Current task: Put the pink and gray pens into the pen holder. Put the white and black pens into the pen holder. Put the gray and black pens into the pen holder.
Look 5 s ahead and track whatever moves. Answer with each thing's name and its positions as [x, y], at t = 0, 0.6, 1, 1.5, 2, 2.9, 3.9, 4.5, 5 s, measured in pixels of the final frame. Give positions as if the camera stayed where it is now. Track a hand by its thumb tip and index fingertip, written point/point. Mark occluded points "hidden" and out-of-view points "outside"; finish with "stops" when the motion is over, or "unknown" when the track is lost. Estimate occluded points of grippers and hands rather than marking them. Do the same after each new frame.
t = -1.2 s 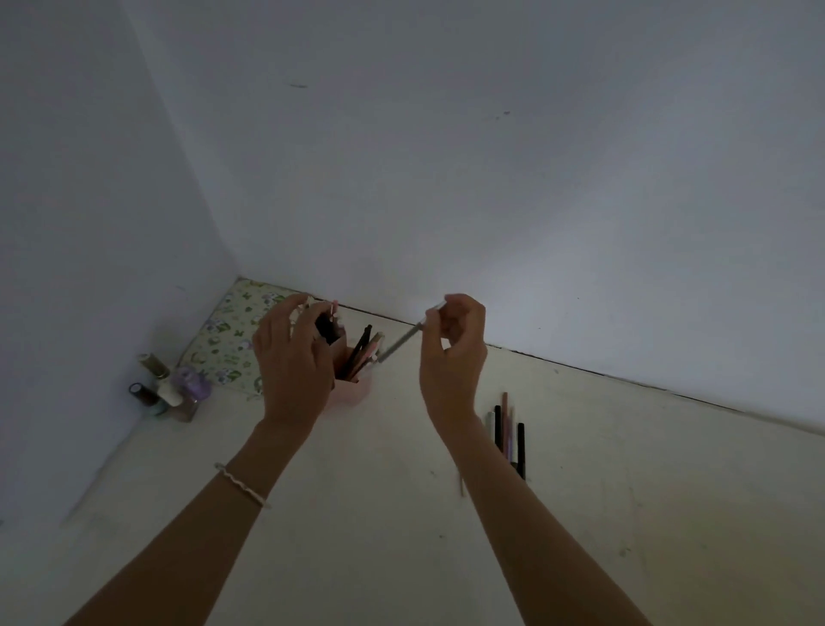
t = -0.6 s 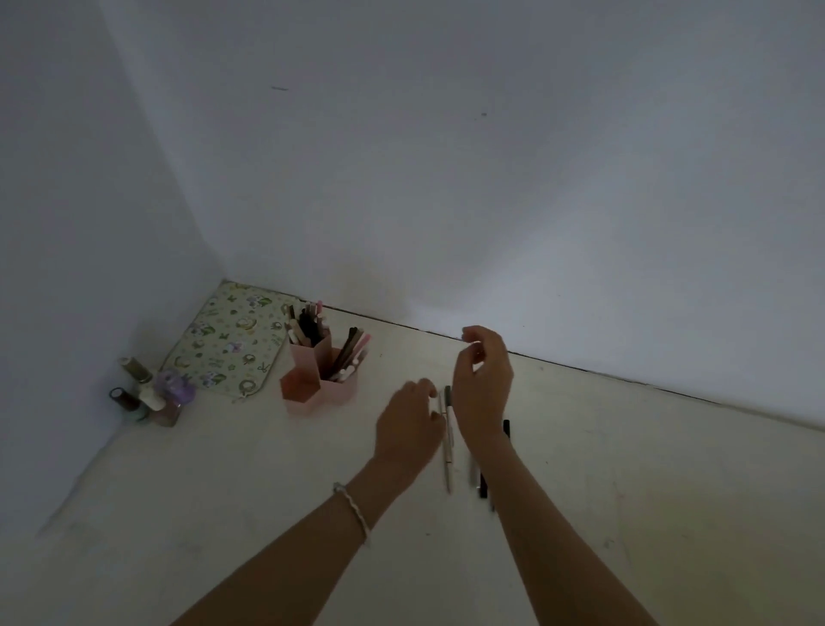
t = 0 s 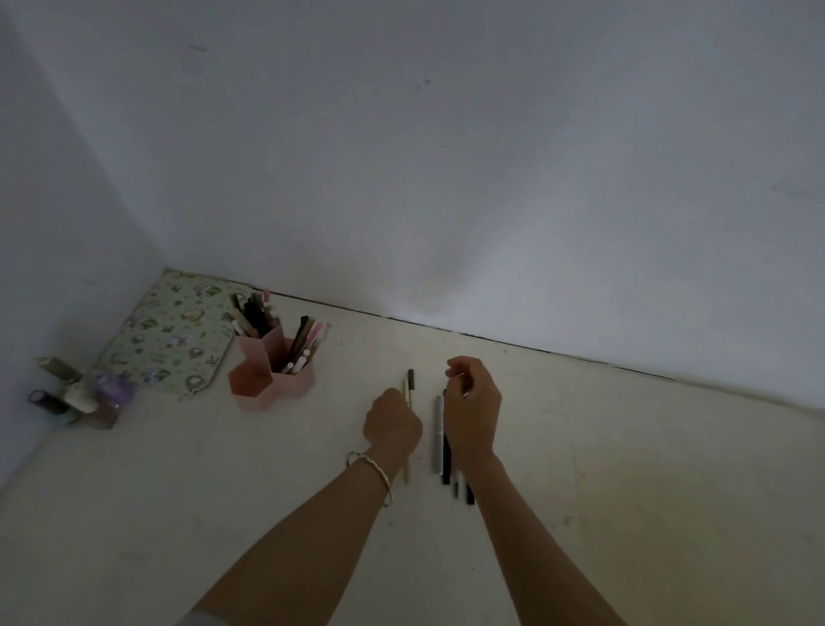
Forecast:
slim pale pink pen: [406, 432] [377, 333] [243, 286] hidden hidden hidden hidden hidden hidden
pale pen with olive-gray cap: [411, 398] [407, 387] [397, 327] [289, 335] stops
white pen: [438, 435] [438, 435] [438, 435] [438, 435] [411, 394] [346, 299] hidden hidden hidden
black pen: [469, 492] [469, 492] [469, 492] [469, 492] [469, 492] [481, 384] hidden hidden hidden
black pen: [446, 457] [446, 457] [446, 457] [446, 457] [446, 457] [446, 457] [446, 457] [436, 411] [419, 352]
white pen with dark gray cap: [455, 481] [455, 481] [455, 481] [455, 481] [455, 481] [455, 481] [455, 481] [455, 481] [469, 417]
left hand: [403, 418]/[396, 409] [394, 325]/[378, 274] [276, 285]/[252, 239] [239, 305]/[251, 280] [444, 422]/[441, 406] [338, 282]/[315, 235] [370, 330]/[379, 317] [441, 409]/[425, 367] [420, 336]/[412, 282]
right hand: [462, 381]/[449, 366] [409, 397]/[411, 369] [400, 325]/[413, 285] [308, 338]/[302, 317] [512, 369]/[503, 348] [475, 373]/[496, 333] [428, 334]/[422, 306] [526, 398]/[518, 381] [461, 409]/[467, 394]

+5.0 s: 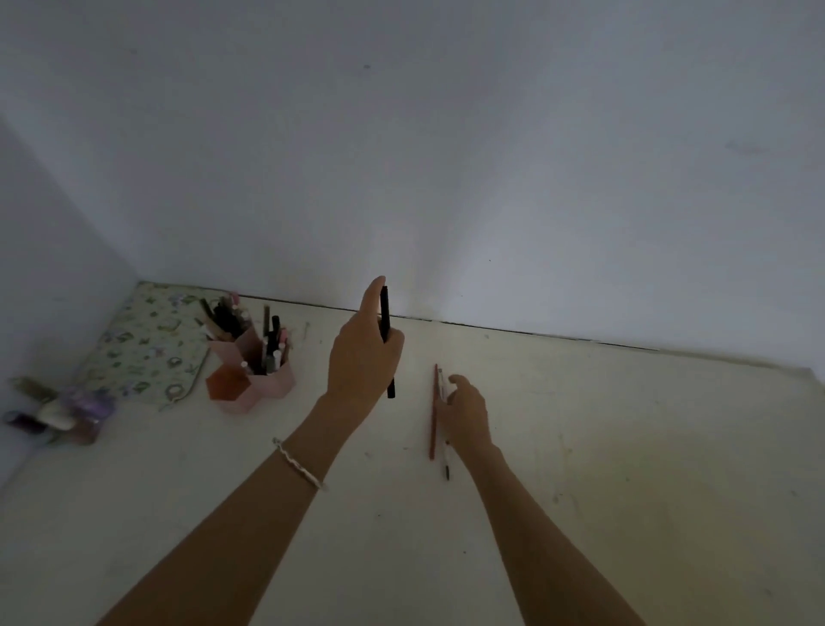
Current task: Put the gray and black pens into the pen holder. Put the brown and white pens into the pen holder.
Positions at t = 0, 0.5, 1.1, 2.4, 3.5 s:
black pen: [388, 342] [186, 301] hidden hidden hidden
white pen with dark gray cap: [445, 403] [355, 298] hidden hidden hidden
brown pencil: [433, 412] [433, 412] [433, 412] [319, 289] hidden
thin white and lilac pen: [445, 439] [445, 439] [445, 439] [400, 364] hidden
left hand: [392, 326]/[379, 274] [237, 302]/[232, 277] [221, 277]/[235, 273] [329, 281]/[297, 231] [183, 343]/[167, 307]
right hand: [444, 397]/[451, 382] [360, 296]/[394, 261] [287, 341]/[280, 326] [412, 345]/[414, 311] [296, 362]/[298, 323]

